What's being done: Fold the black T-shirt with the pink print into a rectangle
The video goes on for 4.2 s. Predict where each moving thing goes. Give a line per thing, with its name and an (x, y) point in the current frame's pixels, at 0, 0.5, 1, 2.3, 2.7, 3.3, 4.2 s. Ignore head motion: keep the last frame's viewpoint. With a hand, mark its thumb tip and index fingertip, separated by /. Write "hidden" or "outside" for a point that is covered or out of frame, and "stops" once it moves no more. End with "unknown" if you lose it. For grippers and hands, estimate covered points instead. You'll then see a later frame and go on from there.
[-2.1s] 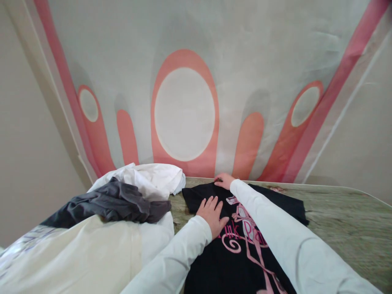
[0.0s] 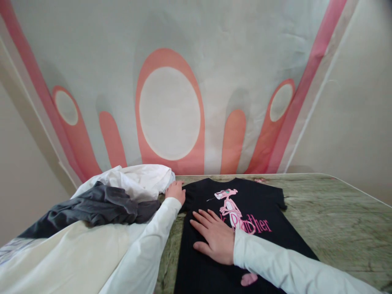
left hand: (184, 190)/(185, 184) (208, 203)/(205, 193) (208, 202)/(204, 190) (207, 200)/(204, 189) (208, 199)/(204, 188) (188, 188)/(184, 182) (188, 191)/(182, 180)
right hand: (195, 248)/(190, 221) (226, 196)/(221, 193) (239, 186)/(240, 178) (287, 202)/(282, 196) (283, 204)/(277, 200) (290, 199)/(284, 194) outside

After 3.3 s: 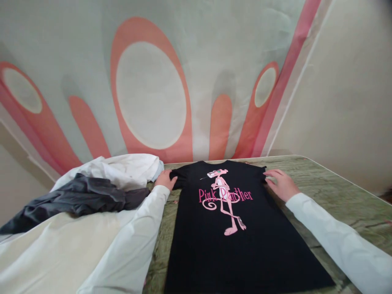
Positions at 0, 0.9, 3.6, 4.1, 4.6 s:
left hand: (176, 176)/(172, 171) (176, 179)/(169, 169) (351, 265)/(324, 234) unknown
right hand: (266, 179)/(262, 175) (166, 291)/(169, 284) (300, 142)/(293, 140) (297, 167)/(300, 162) (264, 165)/(267, 163)

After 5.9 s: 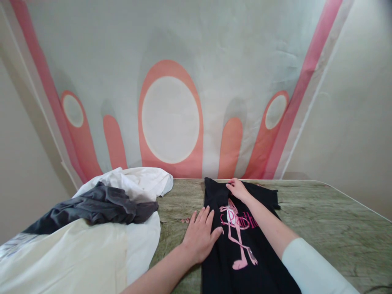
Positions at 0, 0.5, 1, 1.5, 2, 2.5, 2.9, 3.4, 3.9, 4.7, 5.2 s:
left hand: (219, 227)/(215, 211) (199, 187)/(203, 180) (206, 179)/(209, 177) (211, 177)/(211, 177) (207, 178)/(210, 175) (211, 183)/(207, 178) (209, 186)/(211, 181) (224, 221)/(219, 204) (220, 219)/(217, 206) (211, 215)/(214, 205) (212, 216)/(214, 204)
right hand: (226, 185)/(228, 183) (224, 193)/(225, 179) (227, 196)/(222, 192) (230, 198)/(223, 186) (231, 201)/(224, 189) (230, 196)/(227, 190) (232, 195)/(229, 190) (229, 198)/(228, 195) (210, 194)/(206, 188) (222, 202)/(218, 197) (232, 205)/(225, 203)

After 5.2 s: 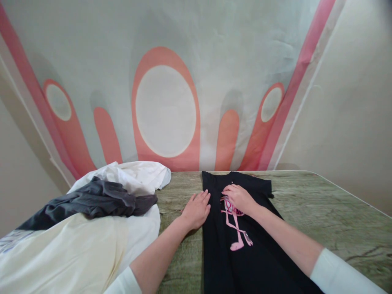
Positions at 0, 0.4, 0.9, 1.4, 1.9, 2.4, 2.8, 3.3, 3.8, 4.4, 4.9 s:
black T-shirt with pink print: (239, 216) (239, 217) (239, 215) (240, 216) (241, 216) (241, 215) (241, 215) (240, 216) (236, 212) (233, 207) (233, 208)
right hand: (229, 195)/(223, 194) (224, 202)/(218, 201) (226, 212)/(222, 211) (246, 240)/(237, 220) (224, 224)/(222, 220) (220, 223)/(219, 219) (221, 228)/(222, 226) (228, 200)/(221, 195) (220, 194)/(214, 187) (220, 188)/(215, 183) (222, 188)/(217, 187)

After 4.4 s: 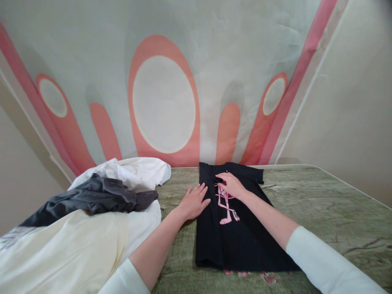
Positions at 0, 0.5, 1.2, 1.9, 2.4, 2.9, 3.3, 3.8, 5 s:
black T-shirt with pink print: (233, 201) (233, 202) (232, 202) (234, 202) (235, 207) (236, 208) (238, 209) (236, 209) (235, 208)
left hand: (210, 200)/(209, 188) (209, 201)/(211, 190) (207, 199)/(210, 190) (210, 203)/(210, 191) (204, 227)/(208, 211) (205, 227)/(209, 212) (221, 281)/(218, 226) (211, 251)/(211, 214) (199, 219)/(206, 205)
right hand: (220, 183)/(215, 178) (222, 183)/(217, 181) (221, 199)/(216, 197) (218, 215)/(212, 213) (219, 237)/(213, 231) (225, 270)/(214, 262) (225, 259)/(215, 248) (231, 256)/(218, 238) (211, 234)/(199, 216)

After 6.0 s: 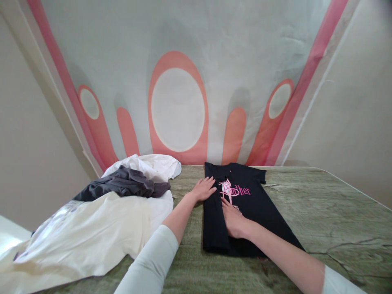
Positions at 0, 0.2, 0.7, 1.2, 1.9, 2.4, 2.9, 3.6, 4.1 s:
black T-shirt with pink print: (236, 198) (236, 197) (236, 197) (237, 196) (236, 196) (234, 195) (234, 195) (235, 198) (237, 206)
left hand: (216, 189)/(216, 180) (216, 189)/(216, 180) (215, 188)/(216, 180) (215, 188)/(216, 180) (207, 183)/(211, 180) (204, 184)/(211, 180) (209, 182)/(213, 179) (228, 208)/(222, 193) (215, 208)/(216, 195)
right hand: (216, 227)/(206, 210) (221, 259)/(207, 237) (218, 210)/(211, 201) (231, 249)/(214, 238) (203, 237)/(198, 211) (207, 201)/(202, 191) (224, 206)/(219, 195) (229, 207)/(225, 192) (226, 206)/(219, 195)

